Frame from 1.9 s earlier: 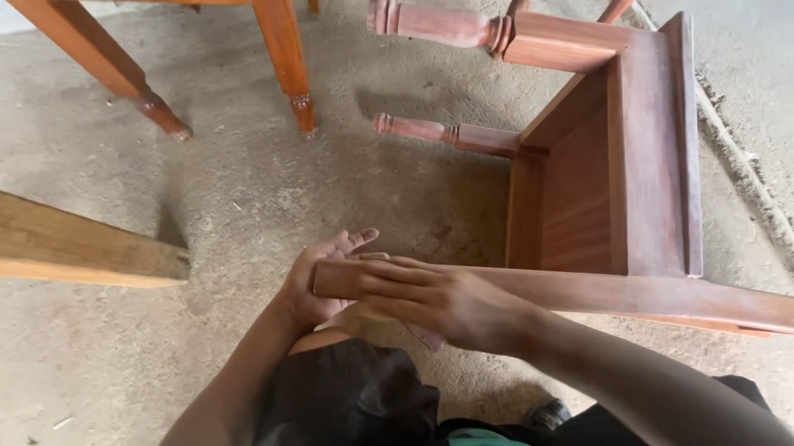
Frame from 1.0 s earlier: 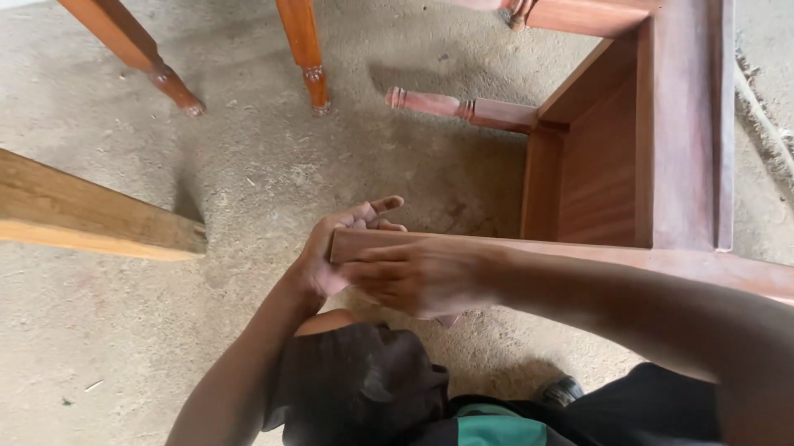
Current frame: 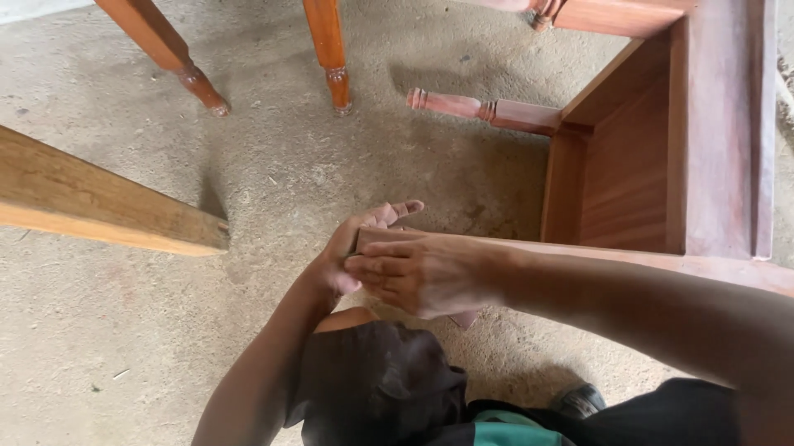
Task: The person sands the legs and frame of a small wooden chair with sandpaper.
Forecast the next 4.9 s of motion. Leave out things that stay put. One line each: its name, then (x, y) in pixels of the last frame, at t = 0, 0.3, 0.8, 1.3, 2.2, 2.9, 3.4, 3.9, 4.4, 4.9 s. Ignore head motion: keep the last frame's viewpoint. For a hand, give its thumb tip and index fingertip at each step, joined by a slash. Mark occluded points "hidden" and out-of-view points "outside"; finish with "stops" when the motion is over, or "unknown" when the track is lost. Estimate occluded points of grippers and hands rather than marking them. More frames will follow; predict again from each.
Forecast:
small folded piece of sandpaper: (378, 300) (366, 303) hidden hidden (362, 296) (416, 291) (361, 283) (384, 293) (369, 297) (390, 293)
right hand: (422, 293)/(371, 290) (405, 289)/(365, 289) (433, 288)/(400, 289) (404, 286)/(372, 287) (401, 284)/(374, 289) (449, 288)/(420, 290) (424, 322)/(390, 288) (410, 309)/(384, 291) (419, 279)/(402, 288) (433, 277)/(421, 287)

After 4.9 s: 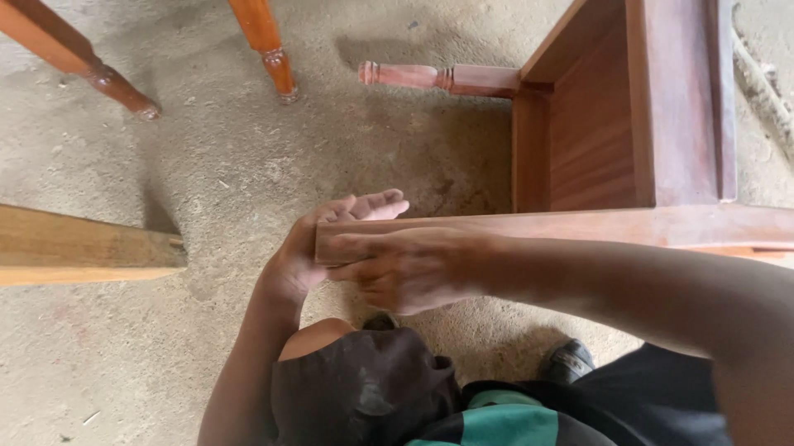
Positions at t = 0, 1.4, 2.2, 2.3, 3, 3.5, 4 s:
small folded piece of sandpaper: (360, 295) (375, 213) hidden hidden (362, 277) (309, 261) (303, 262)
left hand: (346, 195)/(393, 197) (302, 213)/(252, 170) (309, 207)/(269, 161) (303, 208)/(263, 162) (333, 184)/(380, 173) (339, 180)/(376, 162) (329, 192)/(365, 176)
right hand: (402, 271)/(391, 284) (383, 214)/(359, 214) (328, 227)/(304, 211) (351, 236)/(322, 215) (385, 275)/(351, 260) (285, 281)/(261, 263) (332, 279)/(308, 248)

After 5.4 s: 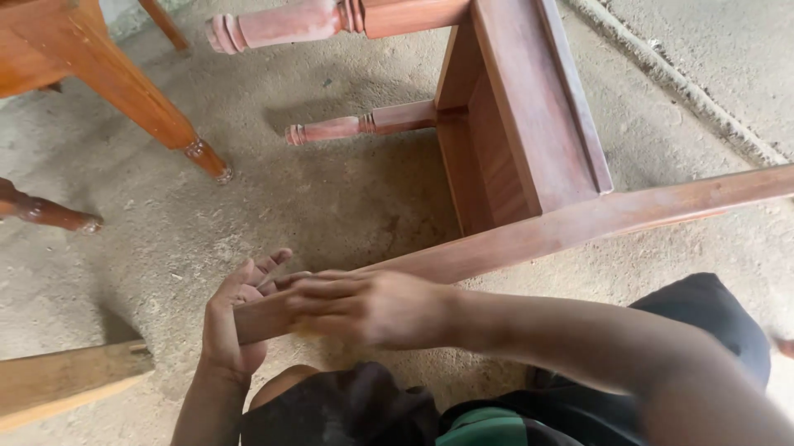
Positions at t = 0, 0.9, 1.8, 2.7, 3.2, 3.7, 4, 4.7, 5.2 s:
small folded piece of sandpaper: (308, 327) (386, 224) (527, 191) (405, 189) (458, 172) (450, 169) (445, 180) (374, 189) (338, 204)
left hand: (244, 262)/(283, 255) (272, 175)/(266, 200) (283, 169)/(265, 205) (273, 182)/(268, 218) (265, 176)/(264, 200) (268, 173)/(263, 193) (271, 177)/(264, 194) (262, 174)/(256, 188) (243, 159)/(236, 148)
right hand: (344, 330)/(306, 322) (431, 229)/(390, 209) (566, 226)/(511, 187) (419, 186)/(411, 189) (443, 173)/(441, 184) (463, 157)/(468, 172) (473, 154)/(473, 168) (379, 187)/(382, 195) (349, 209)/(334, 206)

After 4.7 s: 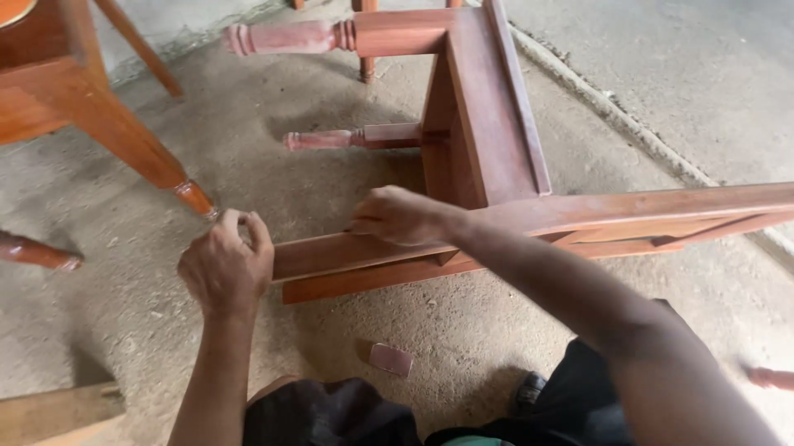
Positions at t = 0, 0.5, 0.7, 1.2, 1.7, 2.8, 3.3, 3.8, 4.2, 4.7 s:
small folded piece of sandpaper: (354, 229) (318, 244) (300, 248) (228, 250) (219, 256) (440, 264) (408, 273) (380, 279) (414, 276) (361, 285)
left hand: (249, 215)/(243, 228) (231, 203)/(225, 191) (198, 210)/(198, 193) (153, 225)/(150, 190) (170, 221)/(174, 188) (385, 272)/(368, 233) (229, 233)/(243, 264) (226, 236)/(255, 263) stops
right hand: (357, 228)/(361, 235) (328, 248)/(314, 245) (324, 257)/(304, 249) (236, 253)/(226, 255) (257, 273)/(239, 261) (471, 264)/(443, 250) (448, 263)/(408, 271) (402, 261)/(359, 279) (439, 258)/(400, 271) (392, 285)/(354, 285)

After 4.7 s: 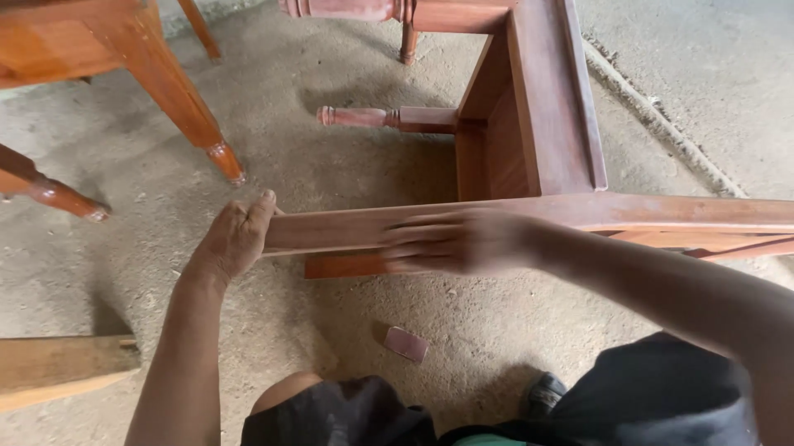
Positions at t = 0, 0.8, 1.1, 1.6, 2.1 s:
small folded piece of sandpaper: (397, 261) (304, 216) (345, 209) (300, 215) (245, 222)
left hand: (267, 195)/(288, 227) (223, 179)/(178, 156) (224, 172)/(179, 155) (210, 179)/(172, 163) (174, 203)/(153, 182)
right hand: (427, 264)/(390, 260) (298, 215)/(300, 228) (305, 207)/(306, 222) (246, 217)/(239, 228) (258, 222)/(243, 218)

